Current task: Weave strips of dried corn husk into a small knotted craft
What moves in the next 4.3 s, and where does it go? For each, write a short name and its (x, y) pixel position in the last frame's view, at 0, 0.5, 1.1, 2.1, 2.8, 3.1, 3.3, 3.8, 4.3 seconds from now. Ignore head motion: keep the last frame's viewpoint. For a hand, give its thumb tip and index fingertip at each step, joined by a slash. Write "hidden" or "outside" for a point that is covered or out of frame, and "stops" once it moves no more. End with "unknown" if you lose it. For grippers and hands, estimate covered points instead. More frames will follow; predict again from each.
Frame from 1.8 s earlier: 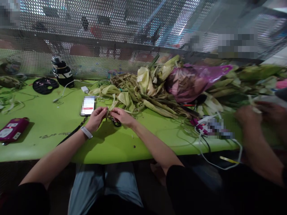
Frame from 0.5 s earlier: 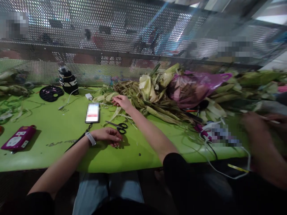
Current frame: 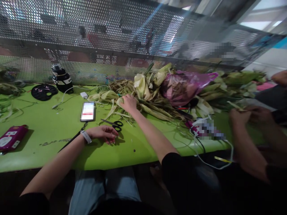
bunch of pale corn husks: (114, 99) (114, 98) (130, 94) (135, 100) (132, 96) (129, 89) (131, 89) (129, 96) (128, 100)
pale corn husk leaf: hidden hidden hidden hidden (128, 95) (125, 98) (130, 95) (128, 98) (118, 111)
left hand: (115, 137)/(118, 136) (115, 134)/(117, 133) (110, 107)/(110, 107) unknown
right hand: (122, 102)/(123, 99) (123, 98)/(121, 98) (130, 99)/(127, 99) (139, 99)/(136, 93) (132, 98)/(129, 97) (130, 101)/(128, 98) (132, 103)/(130, 99) (134, 95)/(134, 97) (119, 106)/(122, 109)

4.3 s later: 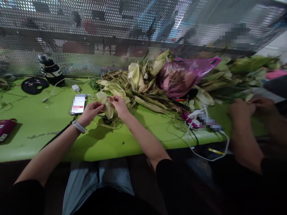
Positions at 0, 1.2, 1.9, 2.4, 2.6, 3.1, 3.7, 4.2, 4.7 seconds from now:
pale corn husk leaf: (106, 104) (98, 107) (105, 110) (98, 105) (99, 102) (100, 105) (100, 108) (101, 110) (100, 111)
left hand: (107, 107)/(105, 108) (94, 102)/(94, 105) (104, 110)/(105, 110) (97, 104)/(97, 105) (98, 104)/(97, 105) (97, 103)/(95, 106) (99, 108)/(100, 109) (100, 110)/(101, 110) (100, 112)/(100, 110)
right hand: (107, 98)/(110, 102) (98, 106)/(101, 106) (110, 95)/(113, 100) (103, 102)/(107, 103) (102, 103)/(105, 105) (102, 104)/(104, 105) (101, 108)/(102, 106) (100, 111)/(103, 109) (100, 112)/(103, 111)

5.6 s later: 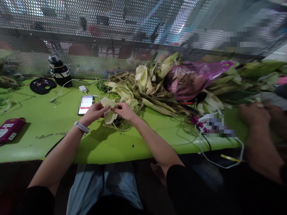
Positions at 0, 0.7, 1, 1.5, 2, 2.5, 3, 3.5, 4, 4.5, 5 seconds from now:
pale corn husk leaf: (109, 110) (110, 113) (110, 116) (109, 117) (108, 117) (109, 117) (110, 107) (98, 98) (87, 95) (114, 108) (110, 111)
left hand: (110, 110)/(110, 108) (111, 113)/(110, 113) (111, 114)/(111, 115) (111, 118)/(112, 117) (110, 117)/(111, 117) (109, 115)/(110, 115) (107, 108)/(107, 106) (94, 96)/(95, 99) (91, 97)/(92, 97) (108, 105)/(104, 107) (110, 107)/(109, 110)
right hand: (111, 110)/(112, 110) (110, 114)/(113, 111) (110, 116)/(114, 114) (109, 116)/(113, 115) (108, 115)/(113, 115) (108, 115)/(113, 114) (113, 104)/(116, 105) (120, 99)/(123, 102) (130, 93)/(128, 96) (114, 103)/(114, 107) (110, 108)/(113, 111)

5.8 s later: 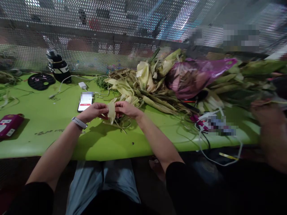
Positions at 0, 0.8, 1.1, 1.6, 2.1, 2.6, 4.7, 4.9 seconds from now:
pale corn husk leaf: (112, 111) (114, 113) (113, 113) (113, 114) (113, 114) (113, 112) (47, 108) (40, 83)
left hand: (111, 111)/(111, 113) (112, 113)/(112, 114) (112, 113)/(110, 115) (111, 112)/(110, 115) (107, 113)/(107, 116) (109, 111)/(109, 113) (48, 88)/(71, 90) (59, 86)/(65, 83)
right hand: (111, 110)/(113, 110) (111, 113)/(111, 113) (111, 112)/(111, 113) (111, 112)/(111, 114) (112, 112)/(115, 114) (112, 109)/(113, 112) (124, 98)/(126, 99) (125, 97)/(128, 99)

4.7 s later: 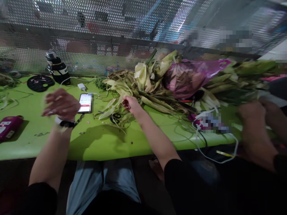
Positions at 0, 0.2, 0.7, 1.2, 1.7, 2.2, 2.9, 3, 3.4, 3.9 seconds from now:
pale corn husk leaf: (47, 109) (40, 84) (111, 108) (110, 111) (112, 108) (111, 105) (85, 89) (83, 90) (108, 109) (106, 101)
left hand: (48, 90)/(71, 92) (58, 88)/(65, 85) (110, 107)/(109, 109) (108, 107)/(112, 111) (112, 113)/(114, 111) (110, 108)/(108, 116) (95, 94)/(97, 97) (94, 95)/(96, 98) (107, 102)/(105, 109) (107, 103)/(107, 104)
right hand: (123, 99)/(125, 100) (124, 97)/(126, 99) (110, 108)/(114, 108) (110, 108)/(114, 108) (108, 108)/(112, 108) (115, 97)/(116, 100) (110, 114)/(109, 111) (110, 111)/(110, 110) (111, 107)/(108, 108) (110, 103)/(111, 105)

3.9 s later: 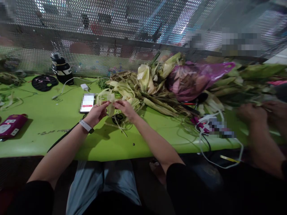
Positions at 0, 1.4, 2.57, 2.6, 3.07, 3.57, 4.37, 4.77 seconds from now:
pale corn husk leaf: (109, 102) (112, 107) (112, 108) (112, 108) (113, 109) (113, 109) (64, 98) (19, 89)
left hand: (110, 104)/(110, 104) (111, 110)/(106, 112) (112, 111)/(106, 113) (112, 111)/(106, 113) (111, 111)/(108, 113) (112, 111)/(111, 113) unknown
right hand: (113, 104)/(113, 105) (112, 109)/(114, 109) (111, 110)/(112, 111) (111, 110)/(112, 111) (112, 112)/(113, 111) (111, 112)/(112, 112) (121, 102)/(123, 104) unknown

